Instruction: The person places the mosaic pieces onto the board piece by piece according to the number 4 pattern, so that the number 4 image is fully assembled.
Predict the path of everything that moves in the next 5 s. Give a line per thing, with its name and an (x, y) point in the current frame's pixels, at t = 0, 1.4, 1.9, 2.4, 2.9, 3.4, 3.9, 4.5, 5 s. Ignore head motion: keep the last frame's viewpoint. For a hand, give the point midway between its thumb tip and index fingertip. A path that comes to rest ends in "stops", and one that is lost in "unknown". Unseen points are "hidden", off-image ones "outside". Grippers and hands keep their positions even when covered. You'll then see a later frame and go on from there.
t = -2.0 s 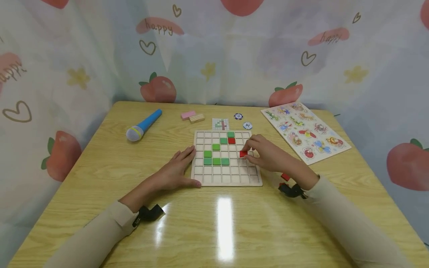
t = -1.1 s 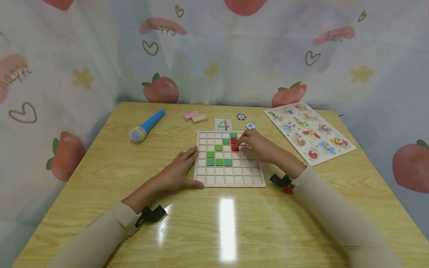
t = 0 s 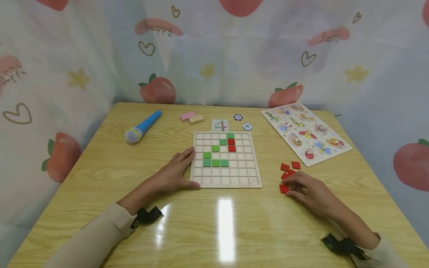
red square mosaic tile: (284, 189) (234, 156) stops
red square mosaic tile: (296, 165) (296, 165) (296, 165) (296, 165) (296, 165) (295, 166) (295, 164) (241, 162) (233, 162)
right hand: (286, 190) (236, 160) (234, 160) (248, 150) (299, 158) (300, 168) (297, 167) (245, 165) (236, 165)

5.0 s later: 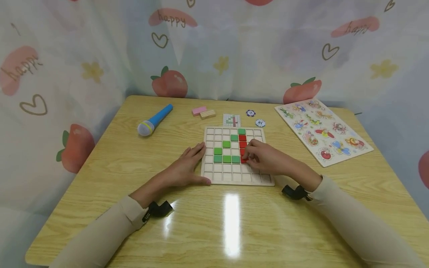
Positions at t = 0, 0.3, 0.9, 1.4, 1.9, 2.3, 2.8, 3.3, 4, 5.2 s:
red square mosaic tile: (308, 174) (308, 174) (308, 174) (307, 173) (310, 173) (294, 168) (249, 169) (246, 168) stops
red square mosaic tile: (300, 177) (300, 177) (300, 177) (300, 177) (300, 177) (300, 177) (300, 177) (300, 177) (300, 177) (271, 173)
right hand: (248, 163) (249, 165) (305, 164) (314, 177) (315, 177) (298, 173) (253, 172) (251, 174) (308, 173) (276, 176)

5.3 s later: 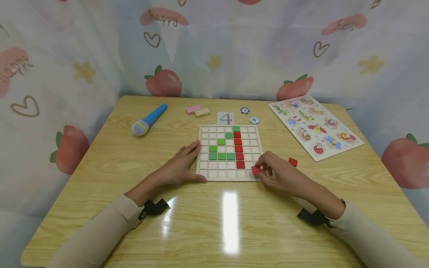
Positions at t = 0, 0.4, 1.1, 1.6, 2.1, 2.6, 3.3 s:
red square mosaic tile: (256, 170) (244, 178) (242, 175) stops
red square mosaic tile: (293, 162) (293, 162) (293, 162) (293, 162) (293, 162) (292, 162) (279, 159)
right hand: (261, 172) (248, 171) (245, 179) (244, 180) (259, 164) (298, 160) (283, 162)

